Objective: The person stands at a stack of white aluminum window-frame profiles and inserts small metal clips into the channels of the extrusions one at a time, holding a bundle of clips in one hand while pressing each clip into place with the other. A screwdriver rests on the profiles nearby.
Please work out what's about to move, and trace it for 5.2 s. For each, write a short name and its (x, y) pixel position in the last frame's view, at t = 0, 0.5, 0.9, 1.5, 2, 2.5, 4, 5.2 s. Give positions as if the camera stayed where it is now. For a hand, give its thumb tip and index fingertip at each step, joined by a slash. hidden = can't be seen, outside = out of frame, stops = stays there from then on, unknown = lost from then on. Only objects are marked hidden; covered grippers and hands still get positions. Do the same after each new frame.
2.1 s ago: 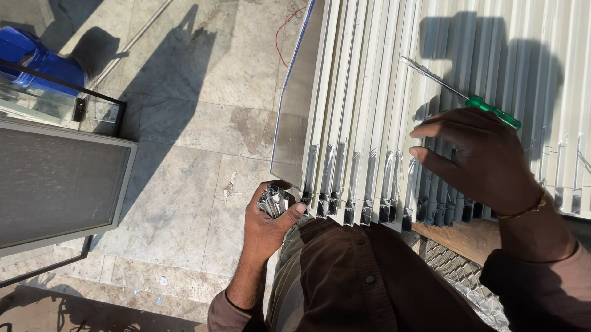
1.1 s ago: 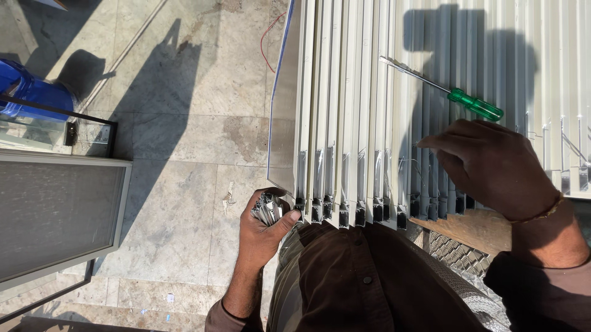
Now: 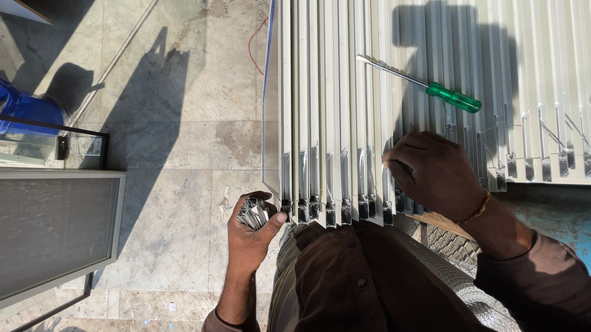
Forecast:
bundle of small metal clips: (254, 213) (254, 213) (253, 213) (252, 210) (252, 210) (252, 211) (252, 207) (267, 182)
left hand: (284, 214)/(272, 200) (283, 216)/(271, 201) (282, 216)/(272, 201) (281, 215)/(271, 200) (281, 214)/(271, 199) (282, 213)/(270, 199) (281, 212)/(272, 196) (301, 196)/(289, 175)
right hand: (389, 157)/(391, 154) (392, 145)/(396, 143) (490, 250)/(459, 236) (402, 186)/(408, 164) (410, 140)/(414, 118) (397, 154)/(398, 143) (394, 145)/(399, 142) (493, 267)/(465, 246)

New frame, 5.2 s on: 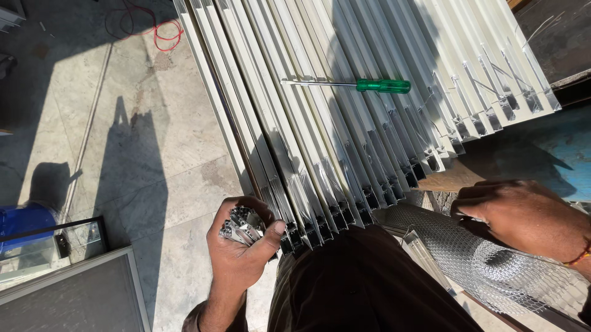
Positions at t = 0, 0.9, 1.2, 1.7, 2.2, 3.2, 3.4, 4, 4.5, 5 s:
bundle of small metal clips: (243, 226) (335, 238) (336, 238) (339, 240) (338, 239) (333, 244) (336, 244) stops
left hand: (279, 227)/(261, 212) (368, 233)/(346, 217) stops
right hand: (486, 221)/(455, 210) (383, 157)/(385, 148) (382, 143)/(372, 122) (372, 144)/(376, 143) (373, 143)/(377, 143) (500, 196)/(476, 195) (510, 201)/(484, 202) (438, 118)/(434, 94) (430, 110)/(431, 103) (431, 106)/(429, 99)

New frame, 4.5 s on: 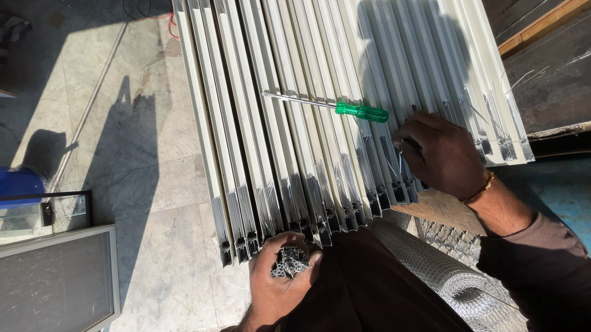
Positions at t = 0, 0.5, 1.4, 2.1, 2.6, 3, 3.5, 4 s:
right hand: (398, 144)/(400, 138) (400, 140)/(398, 134) (402, 151)/(401, 144) (405, 162)/(397, 145) (409, 138)/(409, 106) (403, 141)/(400, 129) (413, 174)/(406, 166) (450, 223)/(441, 207)

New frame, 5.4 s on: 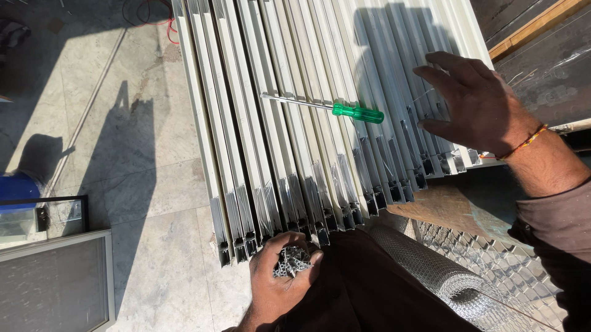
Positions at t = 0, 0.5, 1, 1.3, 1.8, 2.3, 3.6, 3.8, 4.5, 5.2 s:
right hand: (423, 121)/(422, 77) (412, 102)/(414, 101) (414, 111)/(415, 107) (412, 106)/(415, 104) (469, 199)/(465, 191) (463, 122)/(463, 111) (441, 98)/(443, 96) (458, 102)/(461, 97) (464, 116)/(473, 109) (461, 95)/(464, 85)

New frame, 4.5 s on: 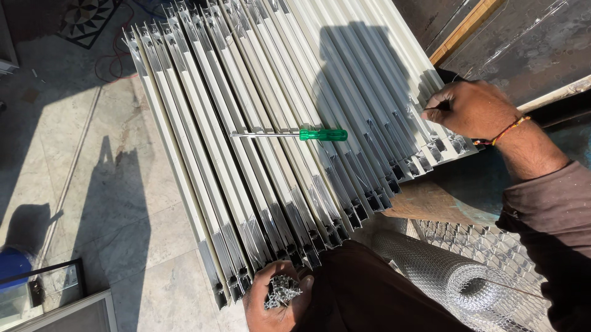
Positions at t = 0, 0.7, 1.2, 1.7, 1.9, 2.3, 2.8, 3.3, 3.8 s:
right hand: (422, 118)/(429, 110) (416, 100)/(416, 91) (438, 103)/(443, 99) (451, 103)/(460, 88) (440, 93)/(449, 87) (445, 92)/(457, 89) (456, 119)/(464, 111) (379, 177)/(374, 170) (334, 163)/(339, 158)

